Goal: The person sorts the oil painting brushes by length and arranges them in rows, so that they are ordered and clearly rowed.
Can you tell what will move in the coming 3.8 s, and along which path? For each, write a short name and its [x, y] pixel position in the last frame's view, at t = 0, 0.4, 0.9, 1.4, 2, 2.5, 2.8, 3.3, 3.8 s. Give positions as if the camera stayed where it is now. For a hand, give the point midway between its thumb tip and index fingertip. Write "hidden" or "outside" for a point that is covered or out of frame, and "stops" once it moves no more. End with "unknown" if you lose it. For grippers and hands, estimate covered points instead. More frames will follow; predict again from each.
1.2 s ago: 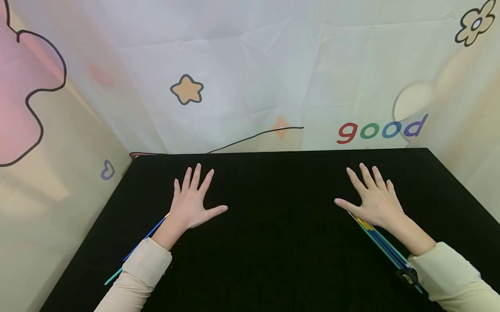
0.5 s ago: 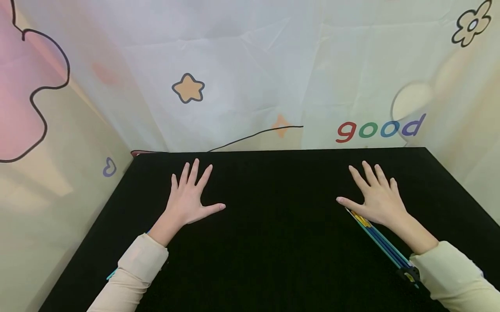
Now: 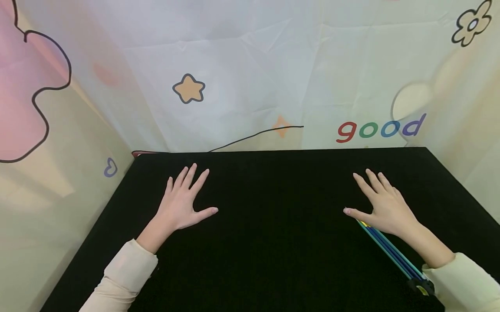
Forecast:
left hand: [217, 187] [208, 190] [195, 191] [183, 198] [173, 206] [167, 210] [166, 216] [164, 221] [165, 222]
right hand: [346, 189] [355, 192] [363, 195] [368, 200] [367, 213] [366, 224] [369, 228] stops

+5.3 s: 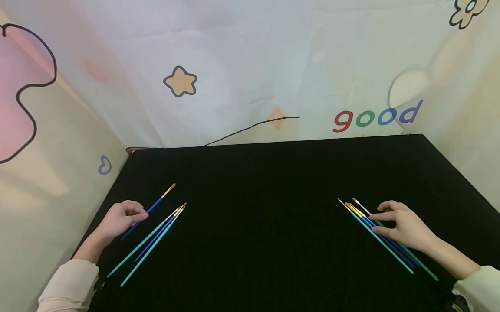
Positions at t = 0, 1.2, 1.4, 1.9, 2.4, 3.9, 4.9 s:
short blue paintbrush: [148, 211] [152, 209] [153, 210] [156, 208] [158, 208] [182, 193] [195, 189]
short blue paintbrush: [383, 235] [381, 235] [381, 236] [383, 229] [386, 222] [370, 202] [353, 193]
left hand: [157, 211] [160, 210] [161, 211] [164, 208] [166, 208] [189, 194] [204, 189]
right hand: [366, 222] [362, 222] [362, 222] [363, 216] [365, 208] [351, 188] [339, 180]

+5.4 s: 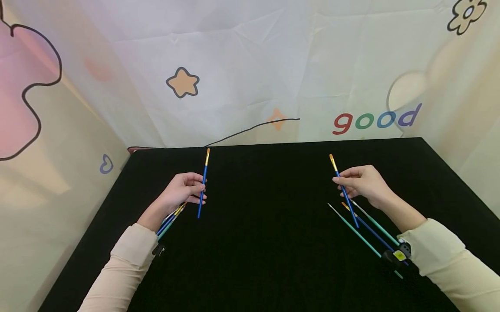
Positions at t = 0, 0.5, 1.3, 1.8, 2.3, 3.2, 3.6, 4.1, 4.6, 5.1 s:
short blue paintbrush: [204, 183] [212, 178] [225, 171] [231, 168] [238, 166] [246, 169] [248, 172] [252, 175] stops
short blue paintbrush: [344, 190] [335, 183] [324, 174] [318, 169] [310, 168] [301, 169] [295, 169] [290, 169] [280, 170] [276, 170]
left hand: [212, 182] [219, 177] [231, 170] [237, 167] [243, 165] [251, 169] [252, 171] [254, 170] stops
right hand: [333, 177] [325, 171] [315, 162] [309, 158] [303, 157] [295, 159] [290, 158] [286, 161] [279, 161] [276, 161]

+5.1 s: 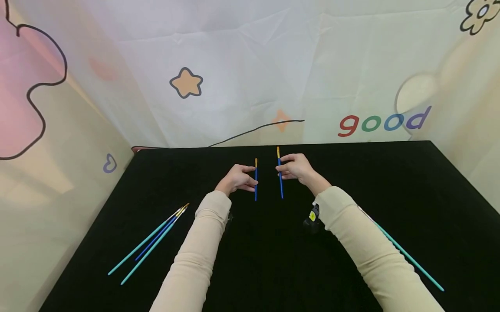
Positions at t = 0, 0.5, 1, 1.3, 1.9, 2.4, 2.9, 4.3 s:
short blue paintbrush: [280, 172] [276, 175] [270, 176] [269, 178] stops
left hand: [259, 174] [259, 174] [259, 174] [259, 174] [260, 175] [260, 174] [258, 173] [248, 172]
right hand: [279, 163] [274, 165] [269, 167] [268, 168] [269, 171] [270, 169] [273, 165] [295, 168]

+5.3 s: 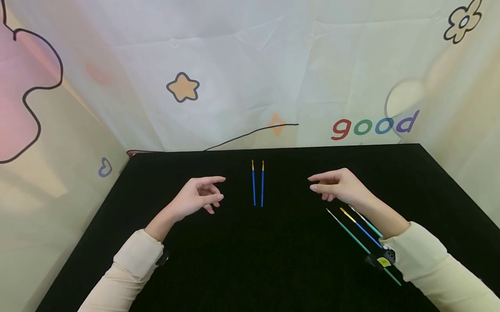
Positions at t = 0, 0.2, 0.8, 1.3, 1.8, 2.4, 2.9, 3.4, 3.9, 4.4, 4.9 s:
left hand: [229, 186] [227, 187] [218, 194] [211, 195] [204, 198] [192, 205] [183, 210] [176, 214] [171, 216] [170, 219] [172, 223]
right hand: [309, 181] [310, 184] [321, 192] [332, 196] [342, 200] [344, 207] [345, 208] [347, 206] [347, 206] [345, 208] [348, 213]

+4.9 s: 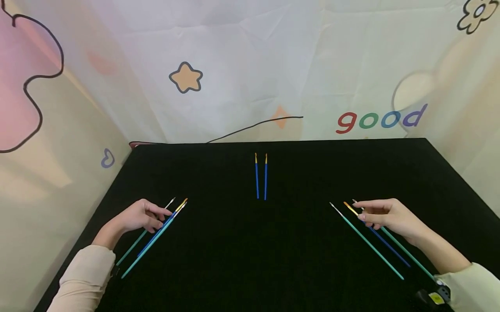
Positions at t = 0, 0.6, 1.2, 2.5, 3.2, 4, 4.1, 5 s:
short blue paintbrush: [162, 228] [163, 228] [163, 228] [158, 224] [159, 221] [161, 218] stops
right hand: [352, 207] [359, 214] [361, 220] [361, 220] [360, 218] [356, 216] [355, 217] [360, 215]

